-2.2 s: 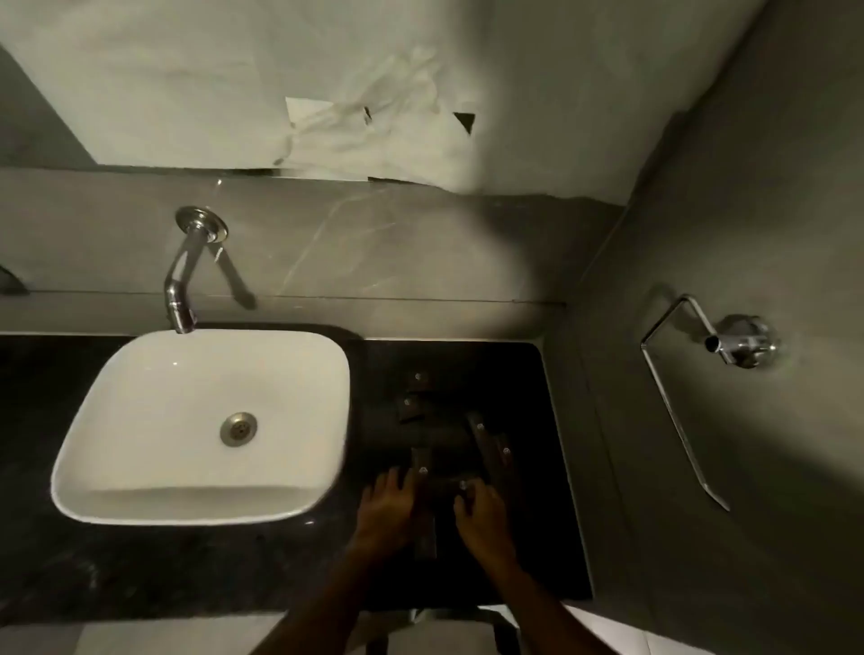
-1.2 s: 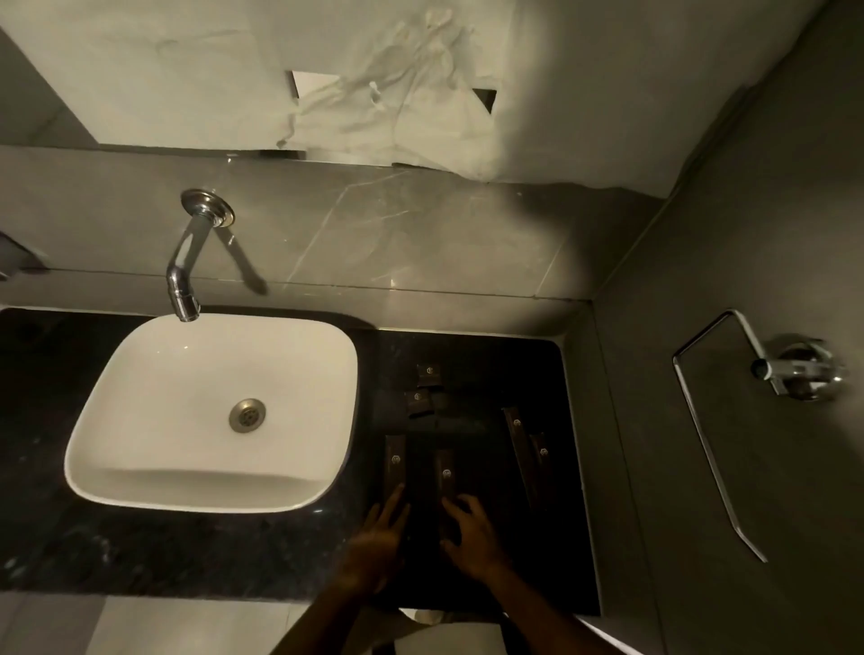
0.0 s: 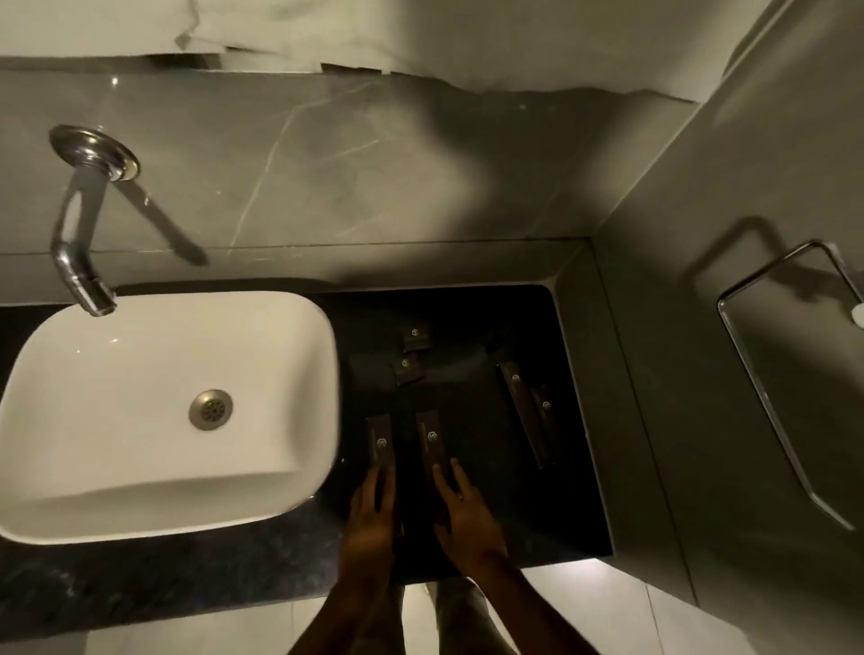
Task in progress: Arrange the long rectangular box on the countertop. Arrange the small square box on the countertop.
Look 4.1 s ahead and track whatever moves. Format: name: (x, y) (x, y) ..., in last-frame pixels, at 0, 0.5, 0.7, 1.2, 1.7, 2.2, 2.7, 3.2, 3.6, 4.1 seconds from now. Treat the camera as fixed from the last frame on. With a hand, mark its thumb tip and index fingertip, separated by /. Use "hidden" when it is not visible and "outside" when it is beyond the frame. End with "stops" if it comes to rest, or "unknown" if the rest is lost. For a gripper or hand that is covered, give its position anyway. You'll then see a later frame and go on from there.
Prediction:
long brown rectangular box: (524, 411) (524, 411) (529, 409) (496, 460) stops
long brown rectangular box: (553, 434) (553, 434) (553, 434) (553, 434) (559, 440) (548, 453) stops
small dark bottle: hidden hidden hidden hidden hidden hidden hidden (535, 355) (532, 355) (551, 348)
left hand: (394, 521)/(394, 490) (400, 519)/(389, 468) (417, 512)/(410, 470) (508, 517)/(493, 462) (508, 536)/(507, 478) (503, 525)/(507, 469) (508, 498)/(507, 451) (505, 349)/(490, 317) (500, 360)/(502, 344) (494, 368)/(471, 333)
right hand: (435, 520)/(437, 464) (482, 465)/(493, 425) (535, 444)/(541, 419) (502, 506)/(501, 469) (558, 503)/(568, 454) (547, 516)/(547, 471) (558, 494)/(557, 458) (521, 363)/(536, 341) (523, 360)/(527, 348) (535, 344)/(564, 314)

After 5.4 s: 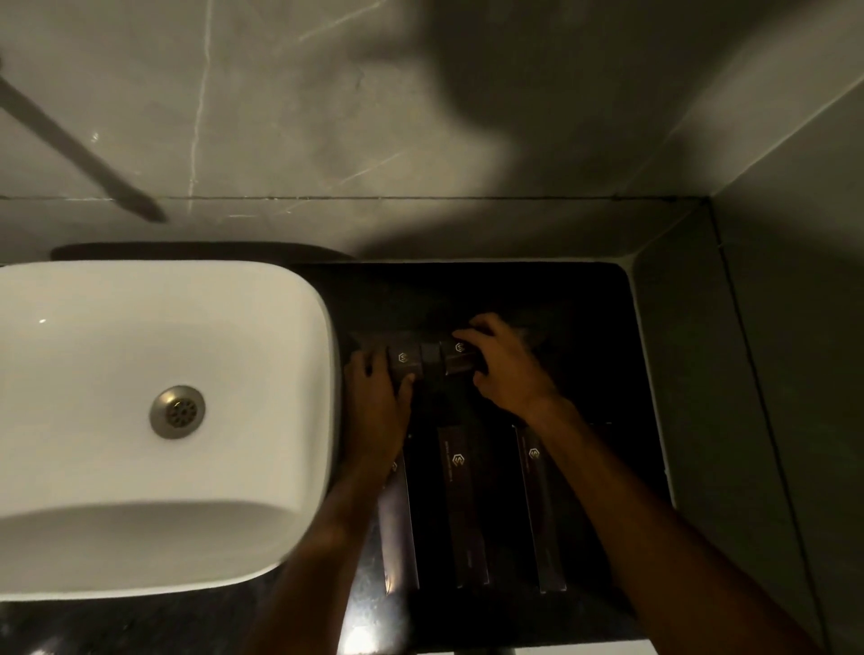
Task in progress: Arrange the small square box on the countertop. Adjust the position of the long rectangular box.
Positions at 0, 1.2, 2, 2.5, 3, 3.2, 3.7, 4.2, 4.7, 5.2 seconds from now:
left hand: (409, 378)/(383, 349) (401, 391)/(400, 339) (398, 552)/(373, 534) (408, 568)/(389, 552) (410, 574)/(393, 563) (411, 570)/(392, 563) (413, 568)/(391, 565) (407, 559)/(389, 563) (410, 556)/(389, 567) (463, 553)/(465, 548)
right hand: (478, 378)/(459, 331) (461, 383)/(465, 332) (444, 541)/(475, 510) (450, 550)/(475, 522) (453, 552)/(480, 527) (455, 553)/(483, 526) (451, 560)/(486, 528) (447, 562)/(484, 530) (447, 561)/(488, 529) (590, 546)/(613, 521)

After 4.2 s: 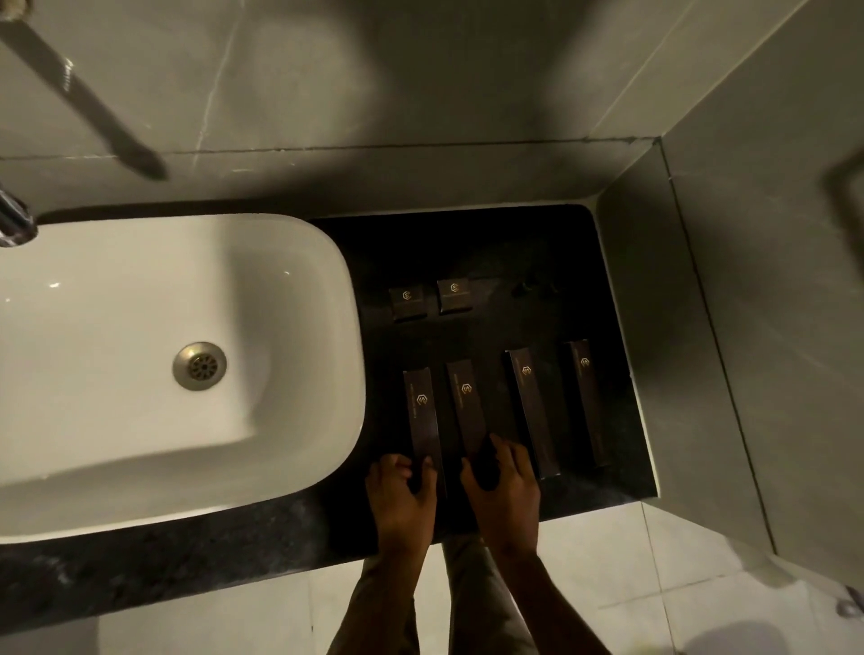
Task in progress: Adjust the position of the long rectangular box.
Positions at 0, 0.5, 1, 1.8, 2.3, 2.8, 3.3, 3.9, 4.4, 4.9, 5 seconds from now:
long brown rectangular box: (591, 402) (591, 402) (581, 396) (570, 397) (575, 402) (576, 403) (578, 405) (584, 410) stops
left hand: (431, 465)/(415, 471) (433, 462)/(415, 473) (482, 446)/(483, 443) (550, 443)/(525, 422) (549, 445)/(527, 423) (554, 443)/(527, 422) (555, 442)/(526, 422) (418, 474)/(392, 463) (431, 468)/(413, 471) stops
right hand: (464, 463)/(491, 436) (465, 461)/(494, 434) (580, 430)/(596, 411) (591, 433)/(597, 410) (591, 438)/(596, 421) (587, 440)/(596, 419) (585, 443)/(595, 420) (492, 459)/(496, 414) (480, 484)/(479, 426) stops

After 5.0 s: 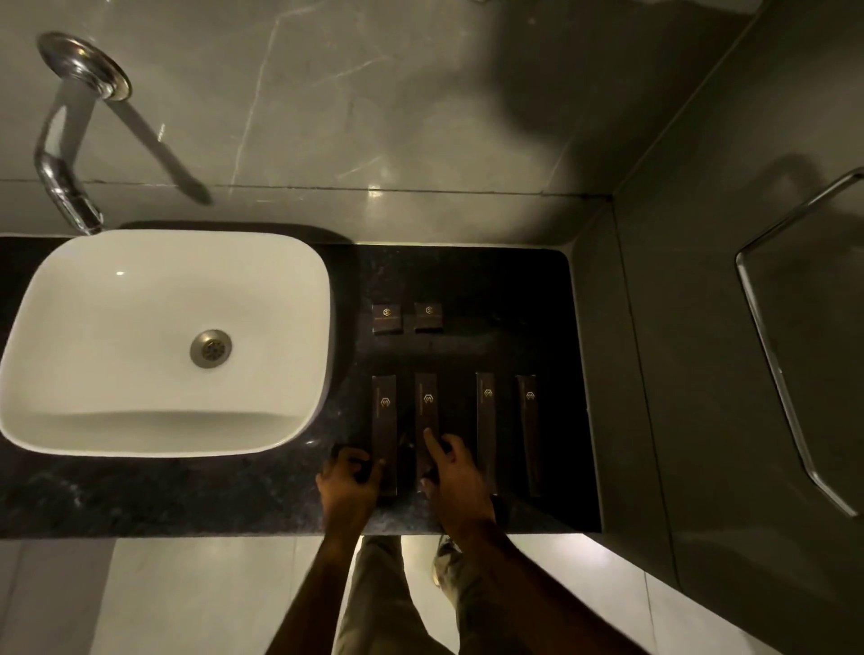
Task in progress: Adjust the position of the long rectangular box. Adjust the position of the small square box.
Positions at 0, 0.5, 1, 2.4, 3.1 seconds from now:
left hand: (382, 468)/(368, 463) (505, 457)/(479, 442) (508, 467)/(483, 453) (497, 328)/(495, 310) (500, 329)/(493, 310)
right hand: (419, 481)/(430, 431) (518, 449)/(554, 433) (525, 458)/(541, 451) (522, 330)/(528, 315) (518, 328)/(528, 306)

